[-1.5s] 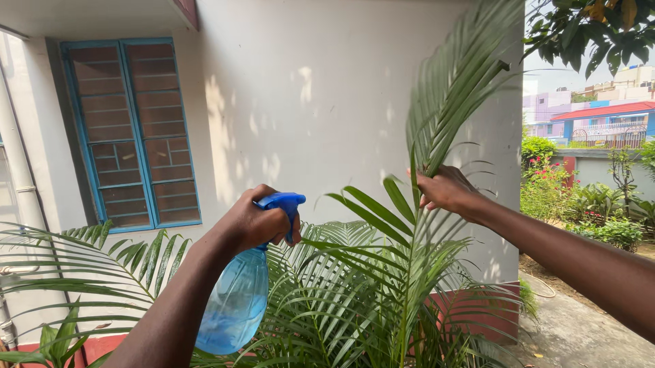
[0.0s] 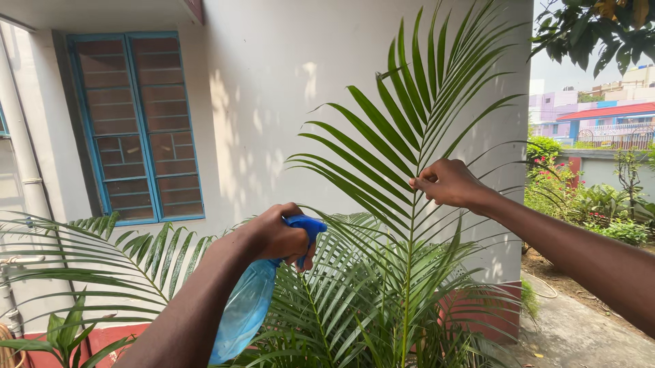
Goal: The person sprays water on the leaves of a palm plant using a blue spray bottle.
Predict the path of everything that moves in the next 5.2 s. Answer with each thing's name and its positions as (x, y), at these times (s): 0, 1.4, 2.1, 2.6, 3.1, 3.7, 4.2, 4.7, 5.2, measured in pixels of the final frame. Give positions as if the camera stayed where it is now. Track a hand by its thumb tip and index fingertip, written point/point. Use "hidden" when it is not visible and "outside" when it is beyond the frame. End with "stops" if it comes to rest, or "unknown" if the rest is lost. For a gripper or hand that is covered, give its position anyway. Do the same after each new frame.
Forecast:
blue spray bottle: (255, 287) (254, 262) (262, 255) (264, 256) (270, 246) (278, 260) (275, 270) (268, 263) (251, 246)
tall green palm frond: (419, 172) (408, 172) (393, 174) (389, 171) (375, 176) (369, 187) stops
left hand: (299, 247)/(308, 246) (295, 203)/(299, 206) (289, 197)/(299, 198) (297, 201)/(301, 200) (285, 185)/(298, 183) (304, 200)/(308, 199) (319, 205)/(316, 204) (301, 195)/(298, 200) (266, 180)/(274, 178)
right hand: (410, 182)/(418, 192) (421, 200)/(425, 195) (405, 224)/(402, 184) (384, 225)/(397, 181) (382, 233)/(386, 188) (382, 245)/(369, 203) (384, 270)/(378, 249) (392, 269)/(390, 253) (391, 269)/(389, 252)

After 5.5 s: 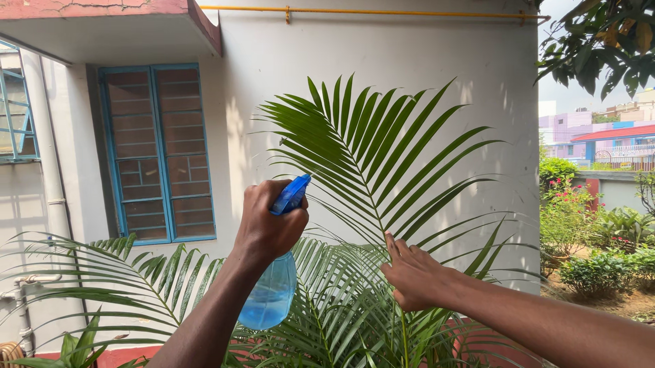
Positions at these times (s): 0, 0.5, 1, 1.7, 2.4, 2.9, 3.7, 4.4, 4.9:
blue spray bottle: (273, 270) (264, 287) (251, 299) (257, 304) (250, 311) (244, 316) (239, 318) (243, 316) (242, 307)
tall green palm frond: (376, 210) (380, 209) (387, 203) (395, 201) (408, 196) stops
left hand: (292, 208)/(299, 209) (300, 223)/(298, 218) (293, 239)/(289, 233) (299, 245)/(291, 247) (294, 264)/(295, 272) (287, 273)/(290, 279) (284, 276)/(286, 276) (291, 273)/(293, 273) (288, 257)/(289, 261)
right hand: (406, 290)/(399, 269) (406, 290)/(397, 263) (410, 289)/(402, 263) (413, 280)/(401, 250) (417, 272)/(409, 247) (413, 272)/(404, 246) (413, 274)/(406, 250) (414, 272)/(406, 245) (415, 273)/(405, 243)

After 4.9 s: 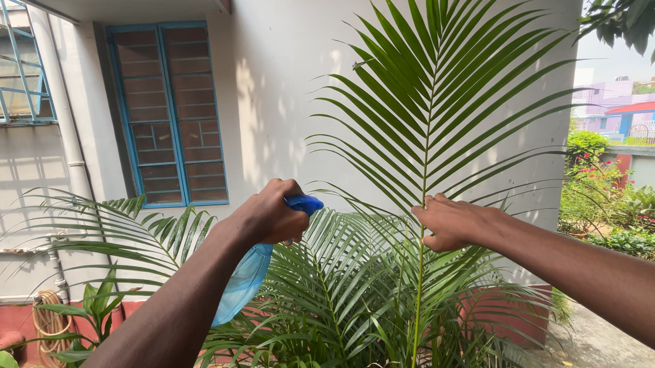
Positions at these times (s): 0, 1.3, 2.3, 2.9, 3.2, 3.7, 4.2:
blue spray bottle: (250, 268) (239, 269) (235, 270) (239, 268) (246, 269) (250, 267) (249, 262)
left hand: (296, 220)/(298, 224) (279, 211)/(269, 213) (275, 209)/(260, 207) (279, 211)/(266, 210) (286, 213)/(273, 216) (287, 213)/(277, 214) (286, 206)/(271, 208)

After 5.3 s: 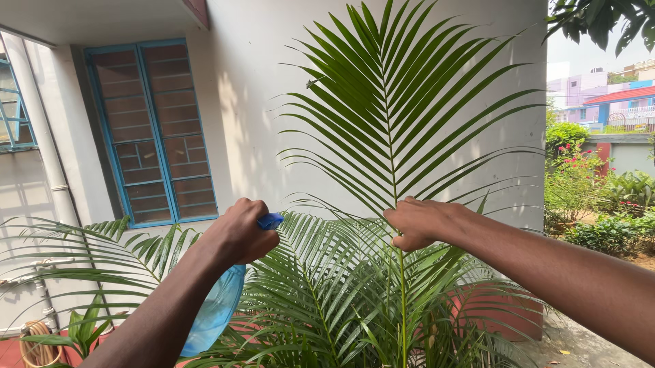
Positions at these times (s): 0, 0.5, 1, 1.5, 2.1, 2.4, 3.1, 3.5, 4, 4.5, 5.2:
blue spray bottle: (226, 291) (226, 291) (229, 291) (232, 290) (231, 292) (232, 290) (235, 289) (234, 291) (237, 291) (321, 247) (391, 208)
tall green palm frond: (393, 170) (396, 168) (397, 168) (397, 168) (395, 167) (396, 168) (396, 168) (395, 169) (392, 172) (391, 166) (559, 220)
left hand: (265, 234)/(253, 241) (266, 238)/(254, 240) (267, 237)/(256, 242) (271, 236)/(263, 242) (272, 239)/(269, 246) (274, 238)/(270, 247) (278, 236)/(277, 243) (275, 240)/(276, 249) (278, 241)/(272, 247) (342, 181)/(349, 186) (421, 105)/(399, 134)
right hand: (400, 241)/(402, 223) (400, 242)/(403, 223) (404, 242)/(407, 226) (403, 243)/(404, 224) (403, 242)/(404, 224) (404, 242)/(404, 224) (405, 242)/(405, 226) (405, 244)/(406, 227) (393, 240)/(400, 227) (361, 208)/(365, 182) (383, 181)/(384, 151)

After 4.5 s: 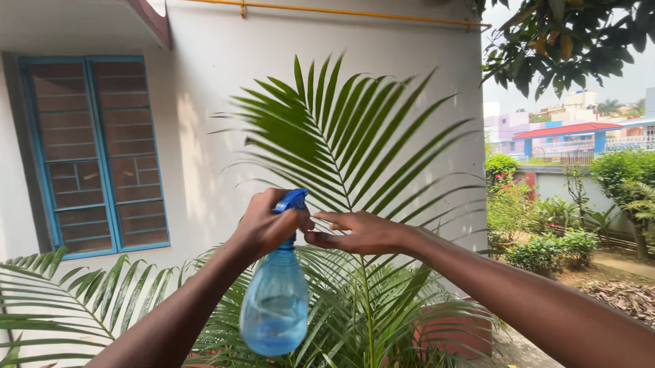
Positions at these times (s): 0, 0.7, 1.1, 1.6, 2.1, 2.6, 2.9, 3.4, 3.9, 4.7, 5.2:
blue spray bottle: (277, 281) (346, 240) (398, 246) (381, 286) (402, 272) (424, 250) (431, 244) (436, 251) (425, 256) stops
tall green palm frond: (346, 199) (488, 250) (522, 205) (424, 213) (332, 210) (349, 203) (333, 216) (338, 216) (346, 209) stops
left hand: (299, 215)/(306, 219) (371, 146)/(353, 170) (530, 229)/(519, 208) (408, 226)/(413, 206) (303, 221)/(328, 211) (312, 222)/(333, 210) (297, 235)/(306, 230) (289, 220)/(311, 222) (310, 220)/(317, 218) (300, 221)/(315, 217) (296, 227)/(301, 228)
right hand: (318, 240)/(323, 214) (339, 214)/(339, 186) (358, 222)/(373, 195) (336, 268)/(332, 248) (364, 267)/(364, 267) (378, 235)/(369, 224) (392, 225)/(371, 213) (394, 235)/(382, 231) (384, 241)/(370, 236) stops

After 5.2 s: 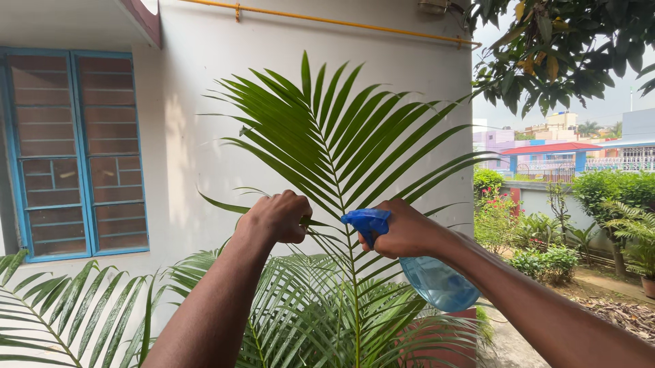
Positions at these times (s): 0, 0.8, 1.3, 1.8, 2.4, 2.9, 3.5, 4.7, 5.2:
blue spray bottle: (425, 267) (422, 269) (425, 268) (435, 265) (442, 262) stops
tall green palm frond: (344, 212) (344, 210) (344, 208) (298, 214) (309, 208) (275, 215) (273, 216) (276, 220) (278, 219)
left hand: (288, 230)/(293, 231) (294, 236)/(298, 237) (299, 237)/(298, 237) (272, 230)/(260, 226) (325, 214)/(274, 227) (285, 209)/(249, 232) stops
right hand: (381, 244)/(368, 244) (373, 246)/(359, 250) (373, 247)/(367, 251) (389, 248)/(381, 252) (395, 246)/(394, 251) (396, 244)/(392, 251) (396, 243)/(391, 249) (398, 253)/(392, 261) (394, 248)/(390, 254)

